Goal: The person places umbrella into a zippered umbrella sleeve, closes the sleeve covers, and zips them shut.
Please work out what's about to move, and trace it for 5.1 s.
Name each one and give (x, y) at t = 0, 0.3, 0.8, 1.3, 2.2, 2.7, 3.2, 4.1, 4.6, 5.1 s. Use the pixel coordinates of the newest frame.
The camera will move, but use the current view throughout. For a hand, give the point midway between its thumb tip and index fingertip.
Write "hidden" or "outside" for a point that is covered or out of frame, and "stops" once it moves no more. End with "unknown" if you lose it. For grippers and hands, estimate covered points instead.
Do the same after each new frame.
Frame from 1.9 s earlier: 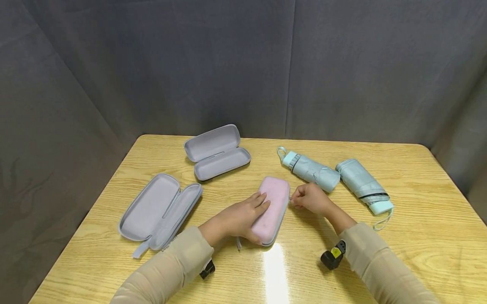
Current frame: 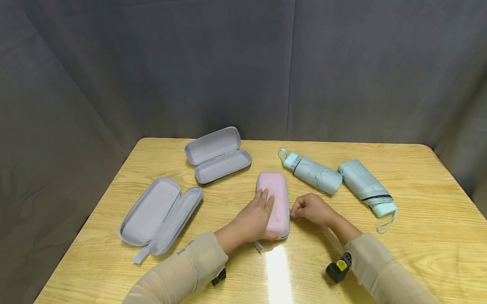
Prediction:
pink zippered umbrella case: (272, 206) (273, 206) (273, 206) (277, 205) (278, 203) (276, 200) (273, 196) (273, 195) (272, 197) (271, 204)
right hand: (291, 211) (291, 213) (293, 212) (297, 206) (300, 206) (304, 209) (305, 208) (306, 202) stops

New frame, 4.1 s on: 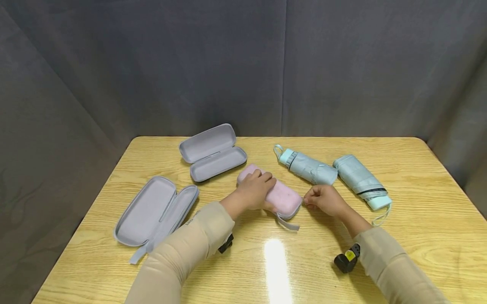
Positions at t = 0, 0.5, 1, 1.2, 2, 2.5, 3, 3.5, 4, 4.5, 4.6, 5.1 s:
pink zippered umbrella case: (269, 192) (268, 194) (268, 200) (268, 201) (266, 200) (265, 202) (264, 204) stops
left hand: (275, 193) (274, 194) (271, 197) (271, 197) (269, 196) (268, 198) (269, 200) stops
right hand: (302, 198) (303, 199) (302, 199) (301, 200) (301, 202) (302, 206) (301, 213) (299, 219) (297, 223) (294, 225) stops

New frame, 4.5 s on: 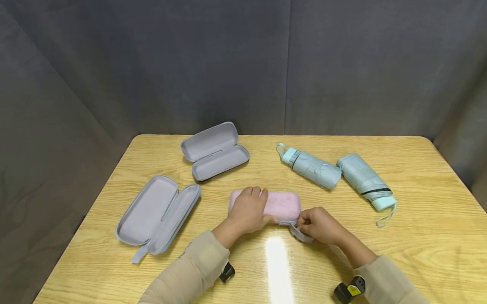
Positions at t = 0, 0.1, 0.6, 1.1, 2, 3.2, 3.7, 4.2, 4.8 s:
pink zippered umbrella case: (265, 207) (265, 207) (265, 207) (265, 207) (263, 217) (260, 229) stops
left hand: (271, 202) (271, 202) (271, 202) (270, 202) (268, 211) (264, 222) (262, 225) (257, 220) (240, 203)
right hand: (297, 225) (297, 225) (295, 226) (296, 225) (308, 194) (312, 167) stops

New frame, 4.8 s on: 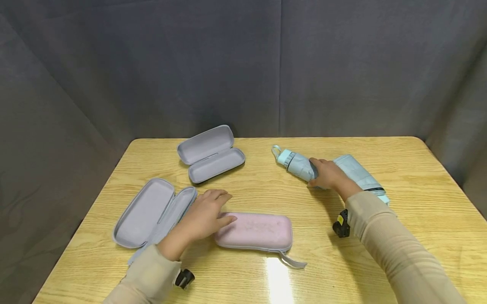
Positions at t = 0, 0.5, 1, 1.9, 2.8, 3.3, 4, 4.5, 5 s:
blue zippered umbrella case with grey lining: (156, 218) (156, 218) (156, 218) (156, 218) (156, 218) (157, 218) (163, 219) (169, 218) (179, 211)
left hand: (236, 204) (218, 196) (204, 193) (170, 191) (151, 196) (143, 195) (147, 192) (155, 187) (167, 181)
right hand: (306, 170) (306, 170) (305, 171) (310, 172) (309, 177) (308, 179) stops

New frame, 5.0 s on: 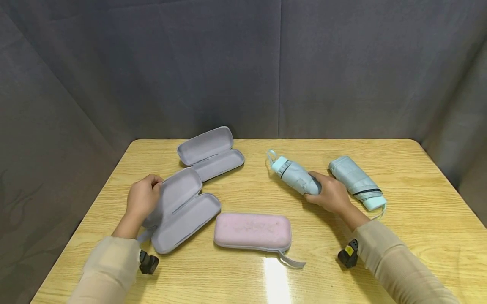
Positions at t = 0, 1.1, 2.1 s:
blue zippered umbrella case with grey lining: (180, 211) (199, 196) (222, 184)
light blue folded umbrella: (298, 177) (290, 182) (286, 186)
left hand: (167, 181) (192, 167) (217, 156)
right hand: (305, 182) (298, 185) (295, 189)

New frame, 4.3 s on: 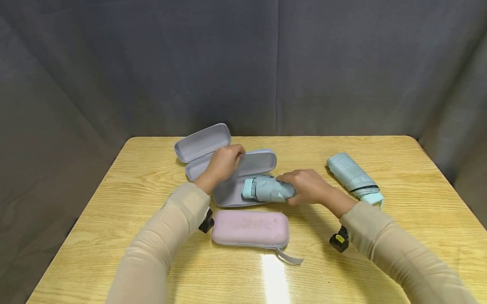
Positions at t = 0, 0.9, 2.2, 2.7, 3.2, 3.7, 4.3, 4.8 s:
blue zippered umbrella case with grey lining: (243, 178) (252, 178) (252, 178) (252, 178) (253, 178) (253, 179) (253, 183) (253, 185)
light blue folded umbrella: (271, 189) (262, 190) (250, 188) (253, 187) (254, 187) (254, 192) stops
left hand: (245, 154) (252, 155) (256, 155) (252, 158) (239, 159) (233, 162) (232, 170) (235, 178)
right hand: (281, 187) (271, 187) (259, 187) (265, 184) (275, 179) (281, 161) (279, 162) (279, 166)

